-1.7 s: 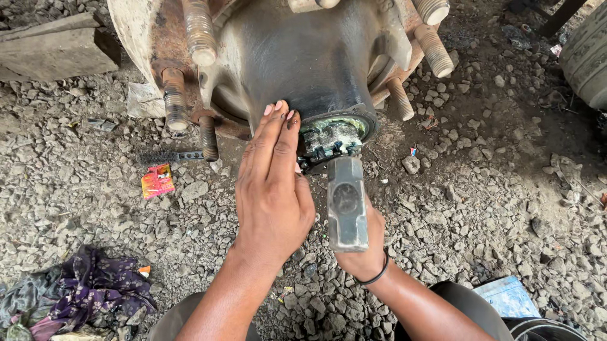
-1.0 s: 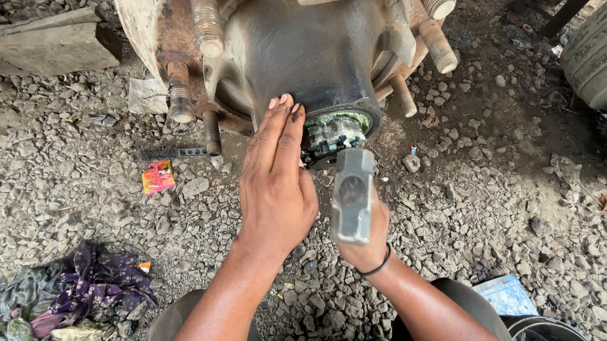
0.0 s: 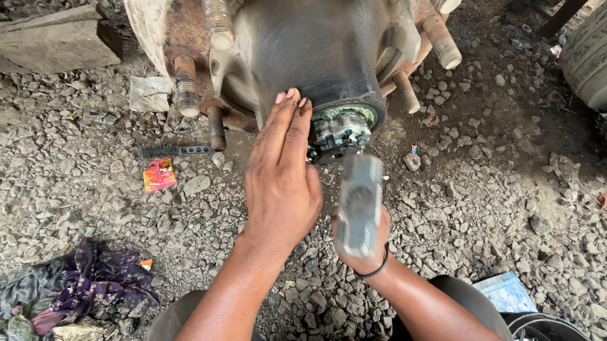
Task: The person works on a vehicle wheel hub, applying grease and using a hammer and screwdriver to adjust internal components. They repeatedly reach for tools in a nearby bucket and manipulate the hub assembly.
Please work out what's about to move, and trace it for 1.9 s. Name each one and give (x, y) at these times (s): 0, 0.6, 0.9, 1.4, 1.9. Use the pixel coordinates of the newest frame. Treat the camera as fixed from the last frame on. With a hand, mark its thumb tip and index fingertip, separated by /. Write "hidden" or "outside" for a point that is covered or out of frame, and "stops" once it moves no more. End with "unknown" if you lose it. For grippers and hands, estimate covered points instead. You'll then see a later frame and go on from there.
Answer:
small sledgehammer with orange handle: (359, 206) (359, 187) (379, 207) (361, 185) (365, 187)
right hand: (348, 202)/(342, 193) (340, 203)/(343, 194) stops

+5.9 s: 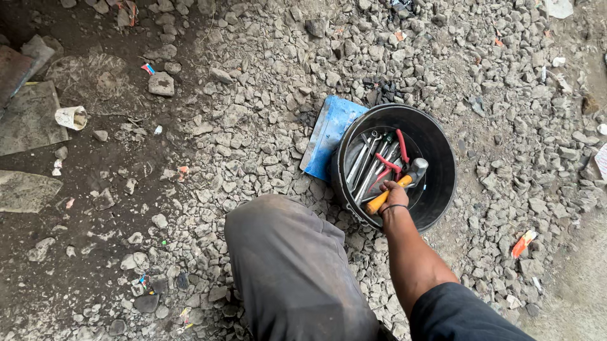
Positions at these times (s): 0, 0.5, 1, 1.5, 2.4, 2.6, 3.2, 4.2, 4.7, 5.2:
small sledgehammer with orange handle: (398, 186) (429, 160) (195, 199) outside outside outside outside outside outside outside
long steel bolt with chisel tip: hidden hidden (248, 224) outside outside outside outside outside outside outside
right hand: (384, 171)/(389, 172) (417, 150)/(418, 149) (246, 204)/(231, 182) outside outside outside outside outside outside outside

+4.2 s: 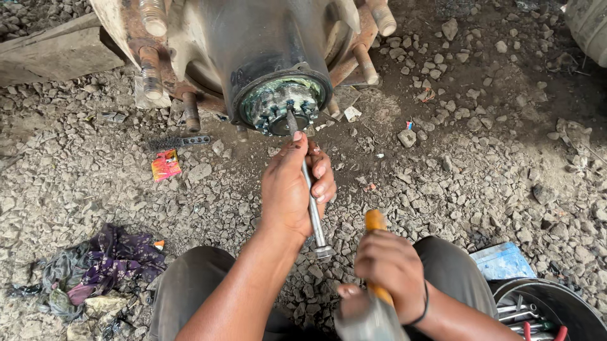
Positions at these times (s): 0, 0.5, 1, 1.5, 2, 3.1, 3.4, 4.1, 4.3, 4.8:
small sledgehammer with orange handle: (376, 289) (366, 292) (363, 290) (356, 283) (368, 286) (560, 230) (528, 331) outside outside hidden
long steel bolt with chisel tip: (308, 186) (308, 183) (306, 184) (307, 182) (311, 180) (326, 172) (357, 173) (455, 222) hidden hidden
left hand: (297, 134)/(312, 154) (297, 132)/(310, 150) (297, 132)/(311, 151) (298, 131)/(311, 150) (299, 128)/(314, 150) (337, 175)/(334, 174) (366, 179)/(367, 171) (466, 210)/(465, 197) (423, 199)/(422, 178) (293, 117)/(274, 92)
right hand: (339, 285)/(358, 272) (335, 291)/(354, 280) (338, 283)/(350, 267) (337, 276)/(351, 260) (332, 280)/(356, 271) (525, 238)/(541, 243) (510, 326)/(515, 340) (456, 235)/(460, 234) (525, 295)/(536, 292) (515, 285)/(520, 289)

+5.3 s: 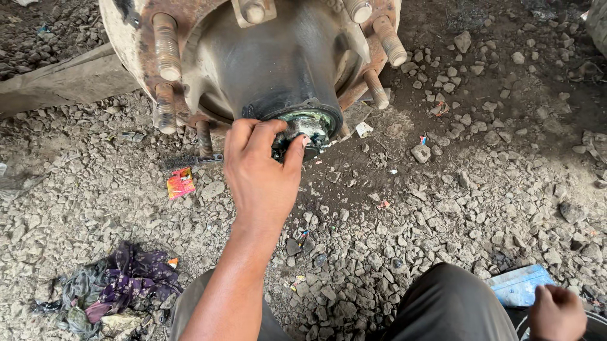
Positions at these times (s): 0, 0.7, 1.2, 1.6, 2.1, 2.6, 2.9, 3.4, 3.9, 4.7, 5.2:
thin metal cotter pin: hidden hidden hidden hidden hidden hidden hidden outside outside (108, 65) (296, 181)
left hand: (301, 142)/(283, 129) (225, 134)/(192, 144) (181, 121)/(149, 116) (161, 113)/(128, 95) outside outside outside outside outside (115, 86)/(116, 76) (283, 199)/(284, 188)
right hand: (543, 283)/(547, 286) (410, 89)/(432, 63) outside outside outside outside outside outside outside outside (313, 204)/(308, 188)

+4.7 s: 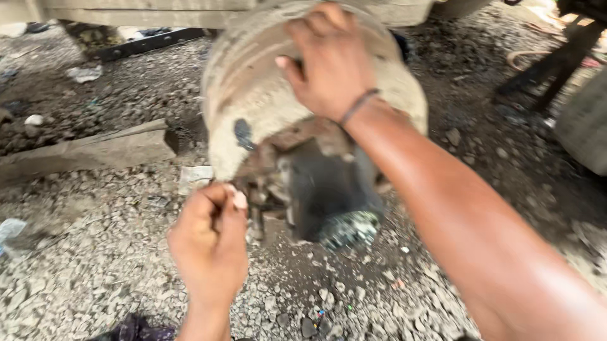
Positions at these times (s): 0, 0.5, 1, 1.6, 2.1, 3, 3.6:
thin metal cotter pin: (230, 186) (357, 280) (380, 251) (357, 249) (359, 246) (361, 248) hidden
left hand: (232, 200)/(234, 193) (342, 295)/(341, 284) (306, 265)/(296, 223) (347, 244)/(337, 220) (349, 243)/(338, 202) (354, 246)/(341, 209) (357, 245)/(340, 212)
right hand: (282, 56)/(293, 25) (375, 304)/(370, 289) (381, 262)/(371, 259) (359, 246)/(355, 248) (362, 248)/(368, 255) (361, 250)/(367, 255) (343, 257)/(360, 259)

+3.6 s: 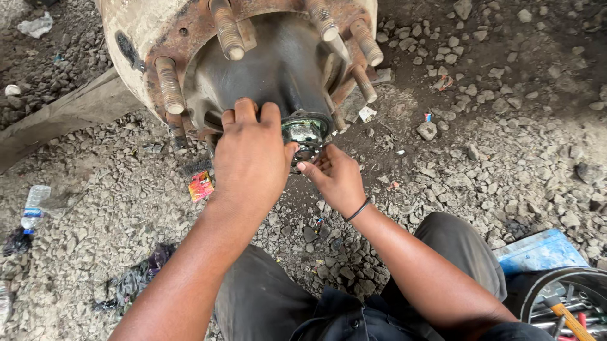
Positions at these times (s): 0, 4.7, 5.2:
right hand: (299, 166)/(320, 166) outside outside

